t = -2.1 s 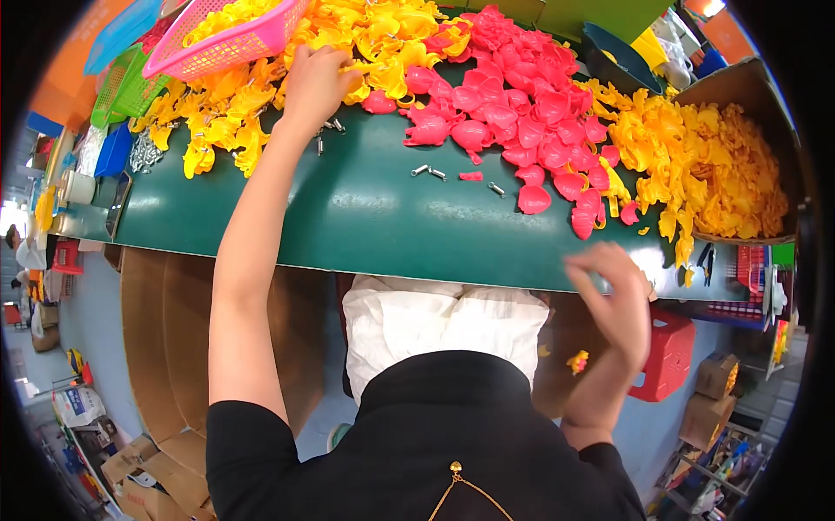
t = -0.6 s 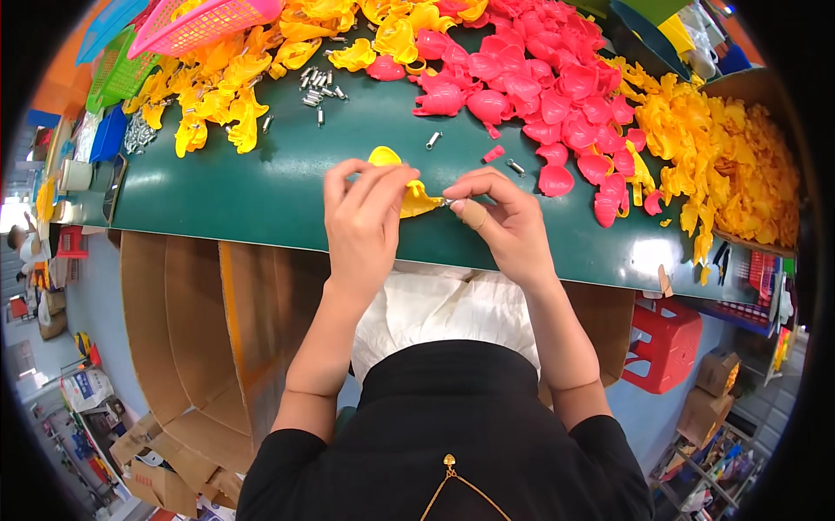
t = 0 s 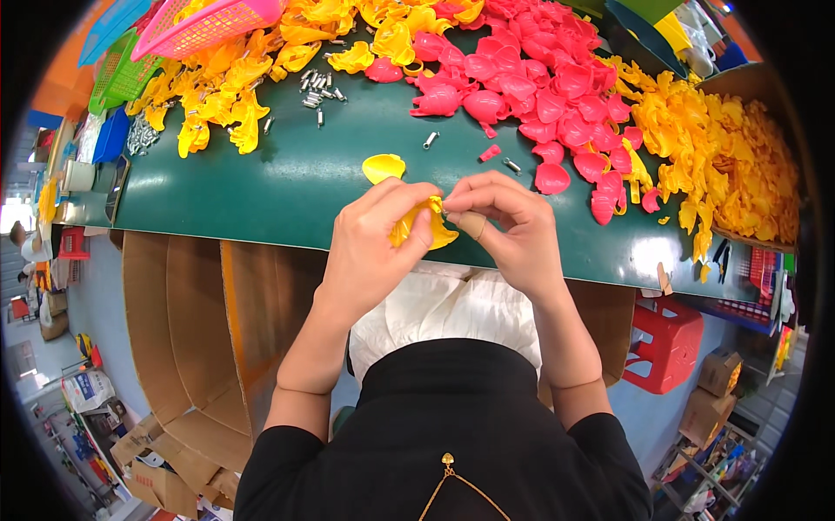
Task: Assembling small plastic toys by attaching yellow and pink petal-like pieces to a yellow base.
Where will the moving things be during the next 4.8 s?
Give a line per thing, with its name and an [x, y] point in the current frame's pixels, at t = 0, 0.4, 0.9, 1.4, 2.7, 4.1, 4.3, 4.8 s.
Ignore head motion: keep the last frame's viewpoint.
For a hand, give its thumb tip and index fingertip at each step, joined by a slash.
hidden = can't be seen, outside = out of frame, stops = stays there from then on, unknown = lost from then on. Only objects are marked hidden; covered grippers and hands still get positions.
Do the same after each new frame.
yellow toy shell half: [423, 225] [417, 230] [407, 245] [400, 264] [389, 225] [418, 212] [424, 212] [439, 225]
yellow toy shell half: [384, 167] [384, 167] [384, 167] [384, 167] [641, 225] hidden hidden hidden
small metal spring: [444, 207] [444, 211] [436, 226] [426, 246] [385, 195] [450, 233] [457, 233] [472, 233]
small pink plastic strip: [489, 154] [489, 154] [489, 154] [489, 154] [489, 154] [487, 157] [489, 166] [498, 201]
left hand: [421, 214]/[431, 194] [422, 225]/[428, 201] [415, 240]/[422, 219] [406, 256]/[413, 238] [370, 216]/[387, 184] [417, 237]/[428, 221] [415, 245]/[430, 223] [411, 243]/[428, 232]
right hand: [457, 219]/[449, 204] [452, 218]/[448, 202] [441, 231]/[442, 207] [431, 254]/[430, 228] [632, 231]/[634, 213] [485, 171]/[489, 154] [486, 168]/[493, 154] [510, 213]/[508, 205]

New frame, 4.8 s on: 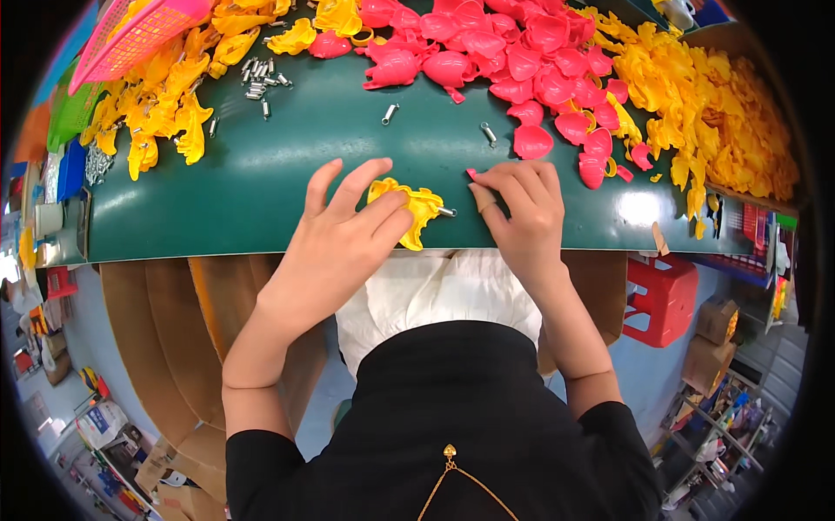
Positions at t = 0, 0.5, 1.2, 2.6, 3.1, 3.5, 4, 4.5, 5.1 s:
yellow toy shell half: [408, 208] [416, 196] [393, 190] [427, 197] [423, 198] [421, 198] [421, 195] [459, 260] [472, 212]
small metal spring: [446, 212] [427, 169] [428, 203] [464, 215] [465, 216] [465, 217] [465, 218] [454, 203] [435, 181]
small pink plastic strip: [472, 175] [431, 189] [407, 219] [443, 225] [446, 229] [442, 232] [442, 230] [507, 264] [482, 181]
pink plastic petal: hidden hidden hidden [539, 116] [444, 186] [439, 191] [438, 185] [443, 235] [447, 225]
left hand: [381, 232]/[398, 218] [403, 233]/[418, 219] [388, 219]/[398, 203] [417, 230]/[430, 208] [421, 240]/[433, 214] [416, 239]/[432, 214] [416, 236]/[432, 212] [388, 188]/[471, 224] [431, 212]/[451, 172]
right hand: [488, 184]/[484, 176] [440, 202]/[444, 194] [637, 65]/[630, 50] [546, 127]/[537, 100] [446, 184]/[450, 172] [447, 189]/[454, 185] [450, 204]/[446, 176] [474, 237]/[462, 217] [634, 132]/[622, 114]

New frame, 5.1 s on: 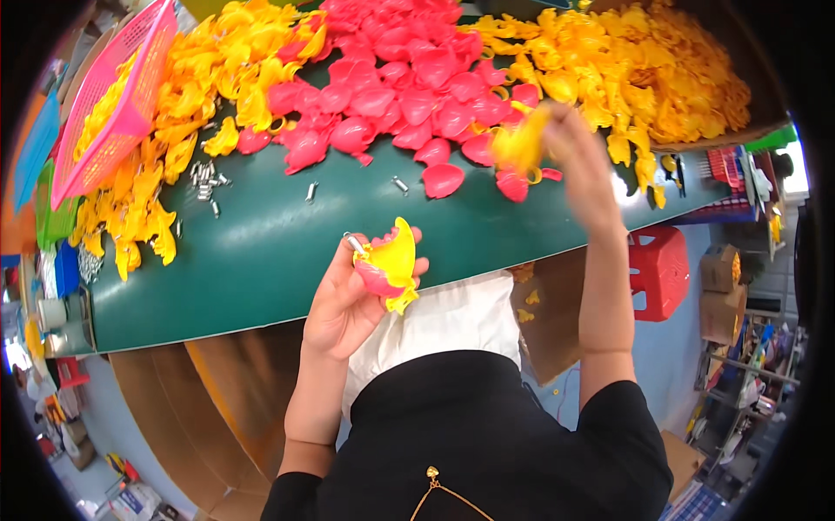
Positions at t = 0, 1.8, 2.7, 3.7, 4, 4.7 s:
yellow toy shell half: [394, 262] [399, 286] [530, 166] hidden hidden hidden
small metal spring: [355, 244] [361, 281] hidden hidden hidden hidden
small pink plastic strip: [385, 237] hidden [527, 152] hidden hidden hidden
pink plastic petal: [374, 279] [403, 274] [556, 171] hidden hidden hidden
yellow toy shell half: [519, 143] [406, 258] [534, 150] hidden hidden hidden
heap of pink plastic petals: [391, 85] [391, 85] [391, 85] [388, 68] [387, 75] [397, 98]
left hand: [354, 273]/[370, 231] [416, 317]/[390, 248] [475, 240]/[479, 196] [345, 59]/[348, 46] [352, 12]/[349, 5] [365, 55]/[376, 19]
right hand: [541, 132]/[527, 118] [425, 311]/[418, 253] [530, 186]/[540, 149] [426, 43]/[420, 6] [389, 20]/[399, 1] [392, 59]/[378, 19]

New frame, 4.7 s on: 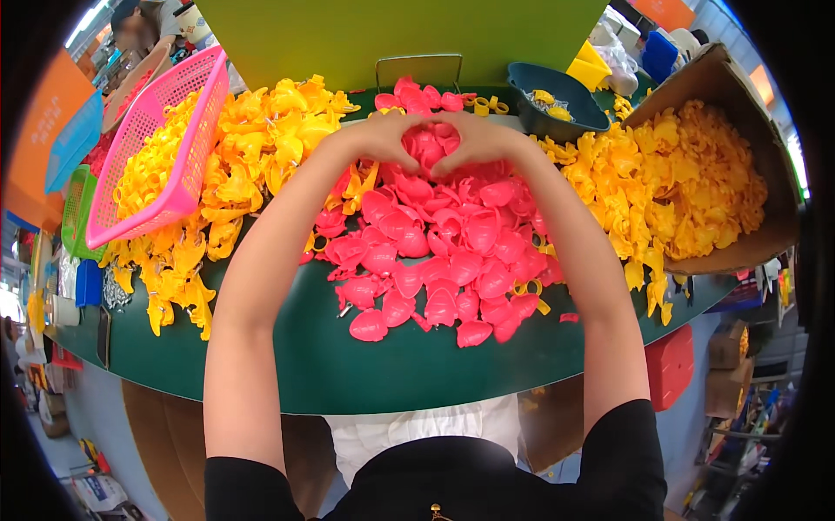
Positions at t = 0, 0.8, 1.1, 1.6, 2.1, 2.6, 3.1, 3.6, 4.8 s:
heap of pink plastic petals: [437, 215] [425, 223] [435, 219] [439, 207] [384, 266] stops
yellow toy shell half with spring: hidden hidden hidden hidden [223, 245] [223, 229] [311, 355] [345, 365] [327, 370]
small pink plastic strip: hidden hidden hidden hidden hidden hidden [387, 295] [380, 337] [349, 371]
pink plastic petal: hidden hidden hidden hidden hidden hidden hidden [317, 274] [301, 245]
left hand: [411, 165]/[425, 123] [372, 178]/[379, 146] [372, 218]/[372, 189] [331, 258]/[316, 252] [228, 300]/[223, 288] [205, 234]/[208, 229] [316, 377]/[307, 365] [349, 388]/[345, 375] [341, 383]/[333, 375]
right hand: [437, 178]/[427, 124] [464, 279]/[425, 217] [485, 221]/[465, 197] [466, 220]/[458, 209] [354, 472]/[317, 468] [346, 448]/[333, 445] [394, 301]/[385, 292] [395, 340]/[386, 330] [299, 251]/[303, 230]

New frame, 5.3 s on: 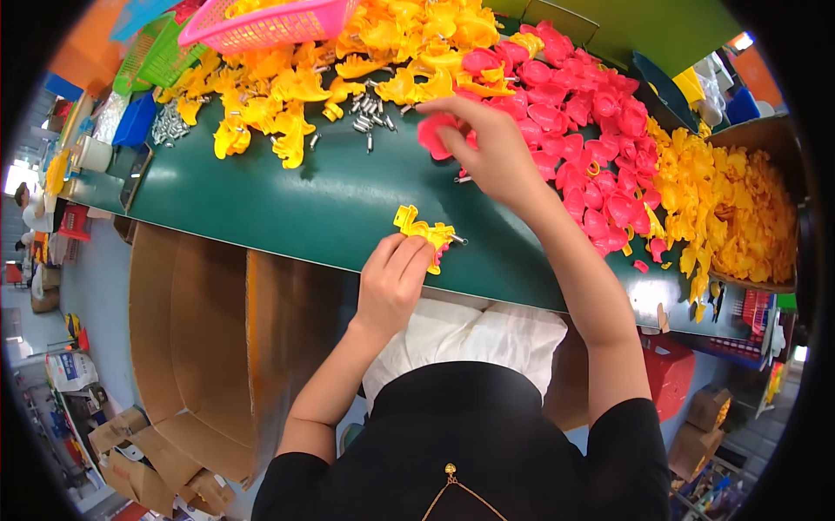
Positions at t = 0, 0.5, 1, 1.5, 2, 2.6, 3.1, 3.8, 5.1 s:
yellow toy shell half with spring: [425, 233] [457, 247] [459, 247] [452, 241] [456, 243] [456, 245] [500, 273] [535, 291] [518, 279]
small pink plastic strip: [437, 255] [460, 276] [465, 273] [463, 272] [468, 272] [469, 277] [509, 288] [532, 267] hidden
pink plastic petal: [437, 133] [490, 220] [480, 223] [462, 231] [460, 232] [463, 237] [485, 247] [501, 287] [508, 264]
yellow toy shell half: hidden hidden hidden hidden hidden hidden [663, 230] [654, 214] [528, 250]
left hand: [422, 267]/[428, 247] [441, 277]/[452, 259] [441, 277]/[459, 262] [442, 276]/[458, 259] [447, 278]/[457, 261] [450, 280]/[460, 261] [468, 317]/[458, 249] [504, 279]/[524, 258] [494, 271]/[495, 221]
right hand: [440, 133]/[430, 121] [487, 217]/[489, 210] [488, 221]/[484, 209] [472, 235]/[481, 234] [472, 233]/[483, 236] [477, 243]/[482, 236] [504, 262]/[501, 240] [643, 230]/[655, 203] [514, 303]/[532, 248]

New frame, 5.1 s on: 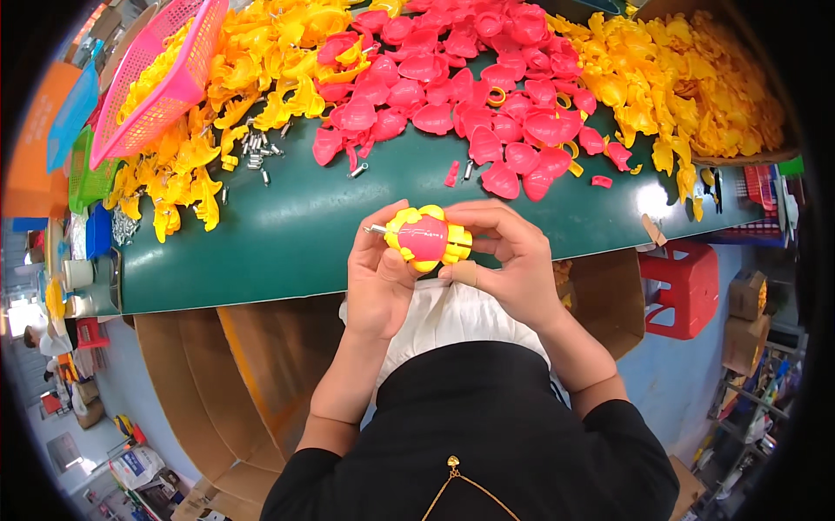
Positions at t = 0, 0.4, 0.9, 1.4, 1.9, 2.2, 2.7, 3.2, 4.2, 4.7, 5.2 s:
yellow toy shell half with spring: [425, 254] [427, 275] [436, 268] [596, 143] [577, 137] [583, 216] [584, 315] hidden hidden hidden hidden
small pink plastic strip: hidden hidden [420, 274] [508, 188] [570, 125] [574, 208] hidden hidden hidden hidden hidden
pink plastic petal: [423, 238] [426, 265] [457, 255] hidden hidden hidden hidden hidden hidden hidden hidden
yellow toy shell half: [428, 218] [431, 247] [437, 251] [593, 132] [573, 122] [577, 201] [581, 306] hidden hidden hidden hidden
yellow plastic ring: [574, 168] [574, 168] [574, 168] [574, 168] [574, 168] [574, 168] [574, 168] [552, 157] [595, 165] stops
small yellow plastic pieces: hidden hidden hidden hidden hidden hidden hidden hidden [629, 132] [670, 170] [696, 217]
left hand: [396, 255]/[394, 199] [435, 302]/[398, 232] [451, 293]/[410, 216] [548, 237]/[554, 181] [508, 211]/[509, 172] [501, 216]/[500, 186] [440, 247]/[439, 222] [524, 183]/[532, 162] [527, 96]/[525, 88] [569, 114]/[591, 108] [630, 244]/[649, 232]
right hand: [440, 277]/[437, 213] [452, 280]/[438, 231] [453, 282]/[440, 230] [579, 158]/[598, 128] [563, 157]/[582, 122] [567, 226]/[586, 182] [574, 175]/[582, 149] [545, 168]/[546, 156] [638, 120]/[631, 118] [675, 166]/[662, 165] [714, 209]/[707, 207]

